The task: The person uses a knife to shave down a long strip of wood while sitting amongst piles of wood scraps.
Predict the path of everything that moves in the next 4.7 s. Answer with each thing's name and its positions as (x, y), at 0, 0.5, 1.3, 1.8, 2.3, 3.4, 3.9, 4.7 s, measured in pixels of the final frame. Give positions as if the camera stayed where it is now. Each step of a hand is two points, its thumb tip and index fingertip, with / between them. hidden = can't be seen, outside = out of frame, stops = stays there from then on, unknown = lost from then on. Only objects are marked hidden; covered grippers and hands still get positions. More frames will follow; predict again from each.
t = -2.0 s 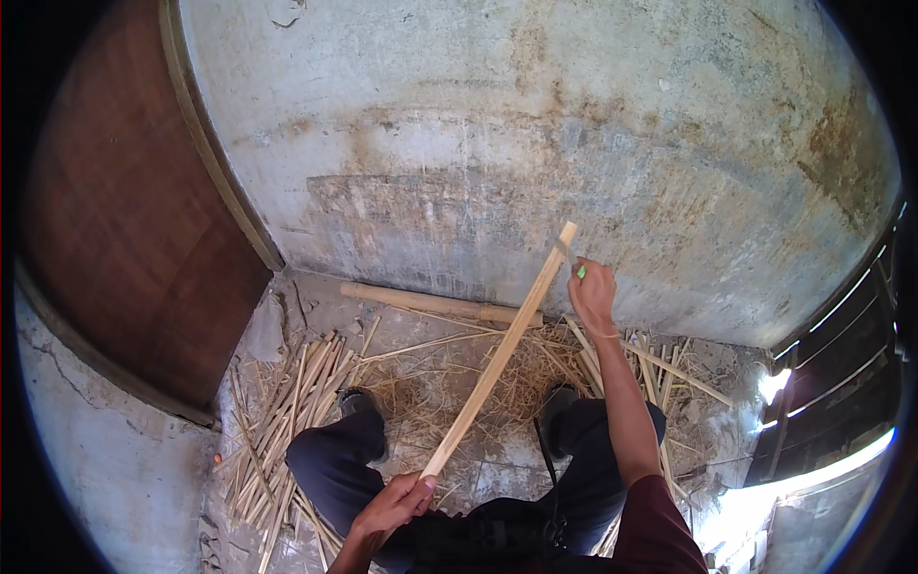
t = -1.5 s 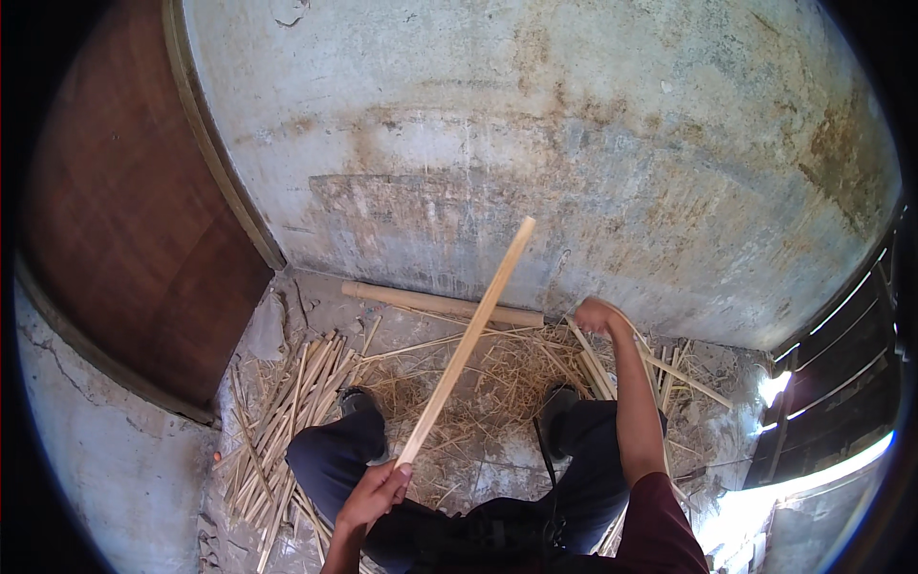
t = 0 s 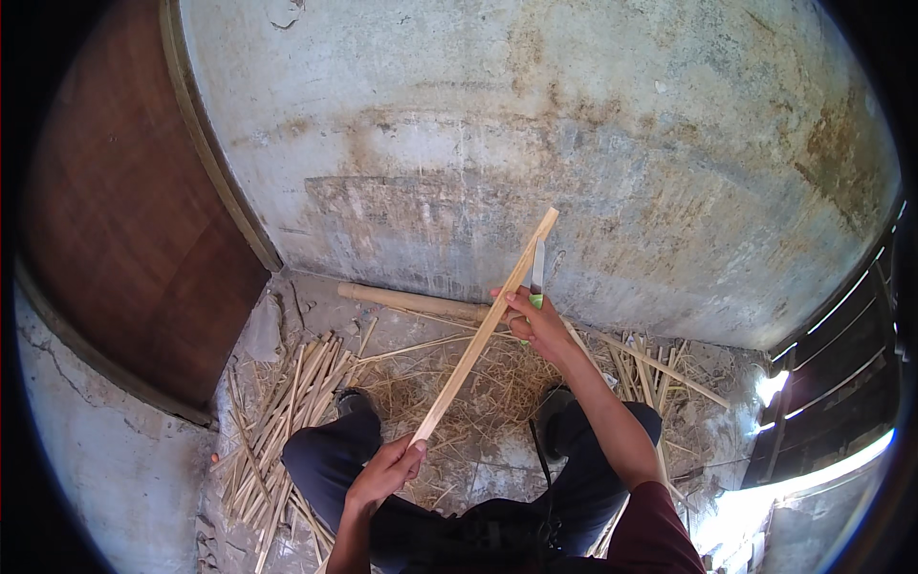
long flat wood strip: (480, 340) (472, 353) (462, 338) (451, 331) (448, 326) (448, 321) (446, 324) (458, 332)
green-handled knife: (538, 284) (540, 281) (491, 311) (438, 371) (433, 383) (437, 374) (445, 360) (468, 337)
left hand: (423, 443)/(422, 460) (419, 467)/(417, 465) (408, 448)/(414, 465) (412, 425)/(420, 444) (411, 422)/(421, 441) (412, 418)/(416, 442) (411, 424)/(414, 447) (411, 446)/(414, 466)
right hand: (509, 293)/(492, 293) (509, 294)/(496, 294) (499, 317)/(504, 302) (455, 383)/(451, 372) (451, 394)/(451, 388) (454, 384)/(450, 379) (466, 368)/(462, 363) (483, 344)/(486, 342)

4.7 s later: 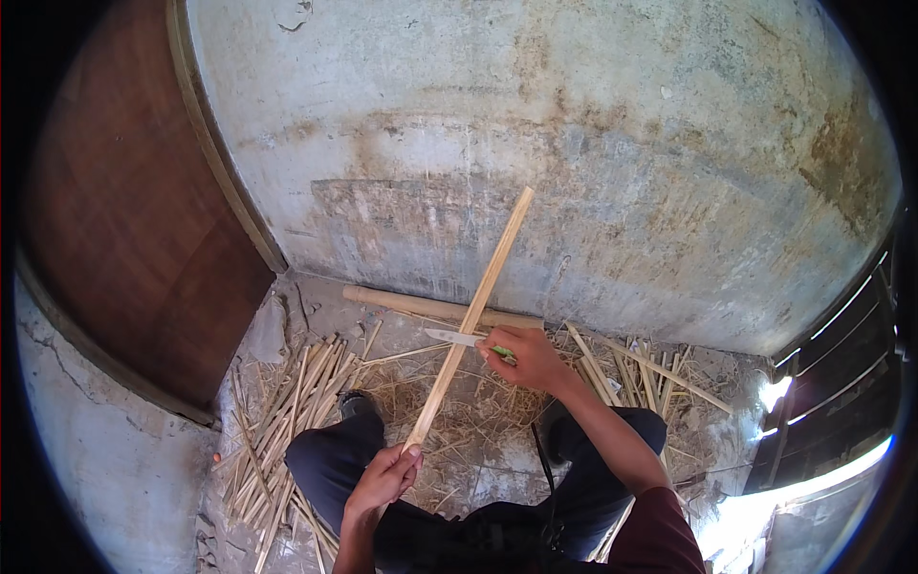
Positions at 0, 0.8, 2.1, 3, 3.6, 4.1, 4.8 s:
long flat wood strip: (463, 336) (465, 351) (476, 314) (476, 311) (495, 311) (506, 295) (509, 286)
green-handled knife: (473, 342) (515, 302) (465, 374) (484, 343) (514, 316) (524, 303) (483, 366)
left hand: (415, 449)/(418, 469) (413, 467)/(413, 488) (431, 417)/(435, 440) (438, 406)/(446, 429) (434, 423)/(440, 423) (432, 433)/(438, 447) (436, 420)/(441, 440)
right hand: (488, 349)/(491, 346) (519, 312)/(520, 308) (478, 377)/(468, 366) (475, 359)/(469, 360) (487, 335)/(483, 345) (502, 321)/(491, 329) (492, 362)/(482, 351)

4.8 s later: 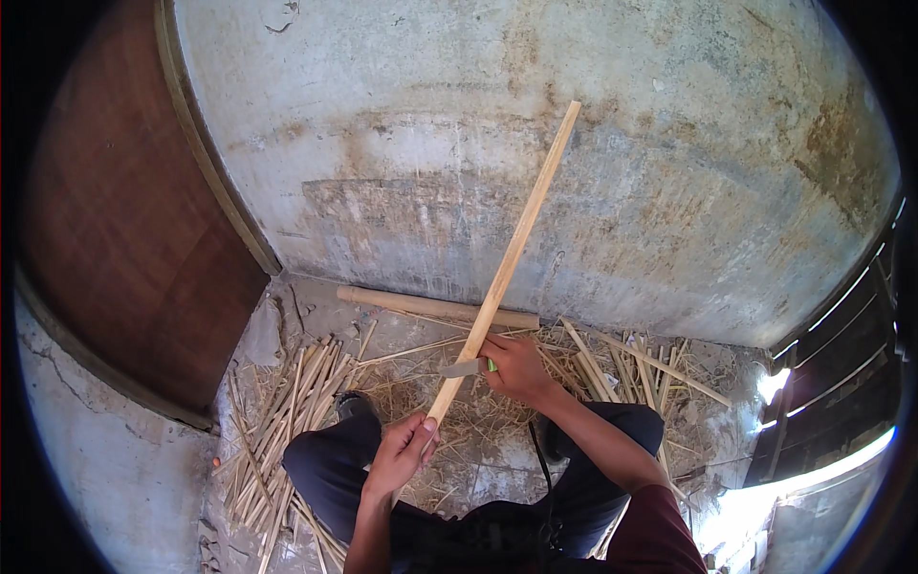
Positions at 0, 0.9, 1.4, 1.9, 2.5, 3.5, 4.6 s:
long flat wood strip: (501, 284) (494, 281) (493, 279) (493, 279) (497, 287) (490, 288) (474, 289)
green-handled knife: (476, 366) (475, 364) (480, 350) (480, 351) (478, 358) (483, 348) (470, 368)
left hand: (430, 421)/(436, 441) (441, 421)/(433, 434) (442, 420)/(435, 432) (441, 421)/(434, 434) (442, 427)/(432, 434) (435, 423)/(424, 430) (415, 424)/(418, 448)
right hand: (485, 361)/(475, 351) (487, 360)/(484, 350) (493, 344)/(493, 338) (494, 344)/(494, 338) (490, 354)/(491, 341) (496, 345)/(499, 328) (482, 358)/(482, 358)

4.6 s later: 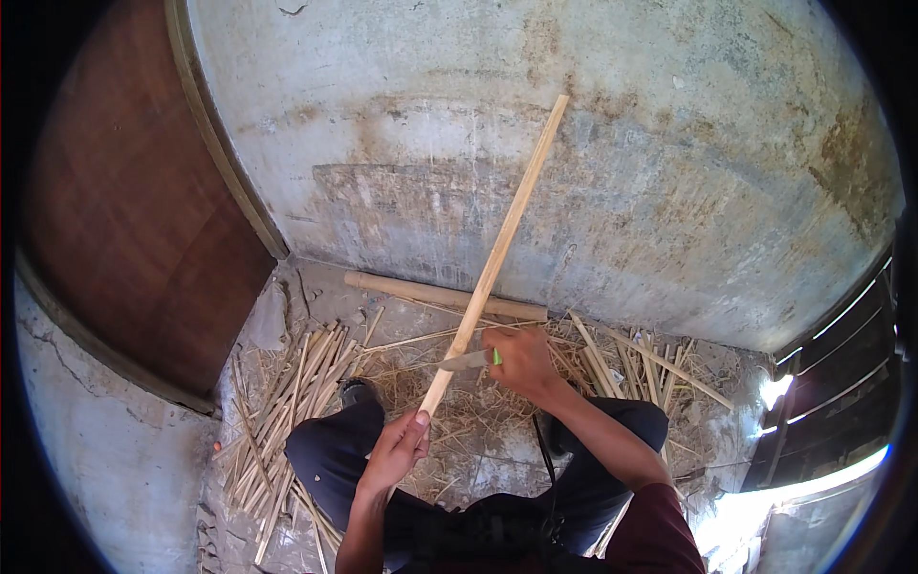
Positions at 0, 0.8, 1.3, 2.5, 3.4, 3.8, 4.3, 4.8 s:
long flat wood strip: (488, 278) (534, 323) (509, 282) (500, 278) (484, 277) (531, 282) (532, 303) (547, 332)
green-handled knife: (480, 359) (589, 257) (490, 349) (482, 354) (537, 327) (514, 332) (536, 312) (611, 249)
left hand: (423, 414)/(424, 439) (440, 454)/(438, 474) (438, 424)/(431, 439) (443, 423)/(446, 433) (420, 430)/(422, 450) (442, 438)/(441, 451) (443, 457)/(442, 464) (441, 475)/(440, 482)
right hand: (492, 350)/(493, 349) (584, 267)/(580, 264) (498, 342)/(500, 342) (495, 344)/(498, 333) (537, 318)/(540, 315) (519, 333)/(521, 325) (544, 305)/(546, 303) (608, 257)/(606, 255)

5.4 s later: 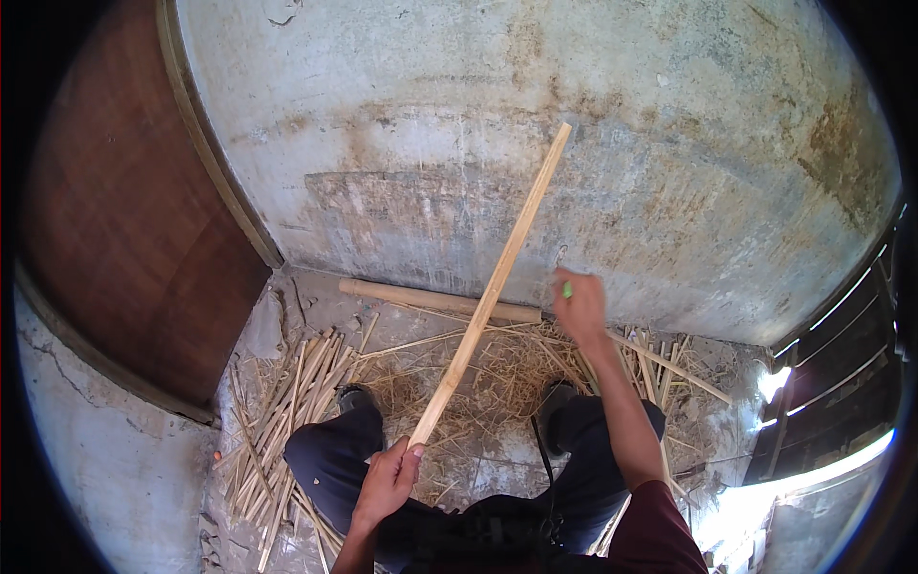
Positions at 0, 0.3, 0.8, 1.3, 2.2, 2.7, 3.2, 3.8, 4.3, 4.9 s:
long flat wood strip: (488, 300) (507, 299) (509, 305) (504, 311) (483, 288) (484, 289) (511, 318) (512, 333) (516, 365) (446, 359)
green-handled knife: (564, 284) (508, 315) (519, 302) (542, 281) (473, 354) (471, 359) (549, 273) (552, 285) (606, 249) (578, 293)
left hand: (419, 449)/(416, 461) (430, 449)/(420, 457) (436, 455)/(424, 461) (432, 460)/(421, 464) (418, 425)/(420, 453) (431, 430)/(434, 447) (436, 462)/(436, 480) (425, 476)/(423, 489) (412, 497)/(406, 510) (378, 490)/(378, 503)
right hand: (559, 283)/(556, 282) (520, 313)/(519, 310) (530, 304)/(532, 302) (552, 284)/(551, 278) (481, 353)/(480, 349) (480, 355)/(483, 349) (554, 282)/(548, 273) (554, 282)/(547, 276) (600, 253)/(598, 257) (581, 305)/(589, 307)

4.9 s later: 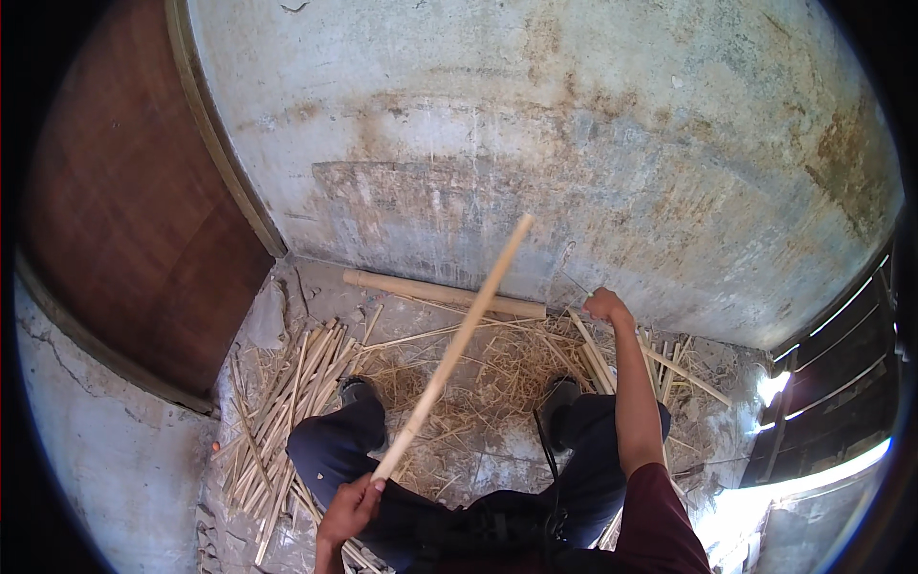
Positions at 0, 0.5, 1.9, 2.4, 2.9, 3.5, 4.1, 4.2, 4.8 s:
long flat wood strip: (453, 353) (435, 304) (503, 271) (511, 269) (516, 270) (506, 275) (500, 271) (491, 261) (516, 277)
green-handled knife: (584, 290) (567, 270) (489, 367) (489, 371) (489, 374) (486, 367) (562, 282) (547, 298) (505, 340)
left hand: (383, 485)/(382, 498) (376, 447)/(379, 470) (449, 431)/(445, 445) (458, 435)/(449, 438) (464, 434)/(450, 437) (462, 434)/(450, 434) (446, 440)/(439, 440) (441, 432)/(432, 432) (465, 441)/(454, 437)
right hand: (587, 302)/(594, 304) (553, 271)/(564, 264) (500, 362)/(498, 358) (499, 363)/(497, 356) (496, 367)/(498, 357) (498, 360)/(498, 349) (563, 285)/(558, 279) (553, 296)/(549, 294) (518, 331)/(515, 329)

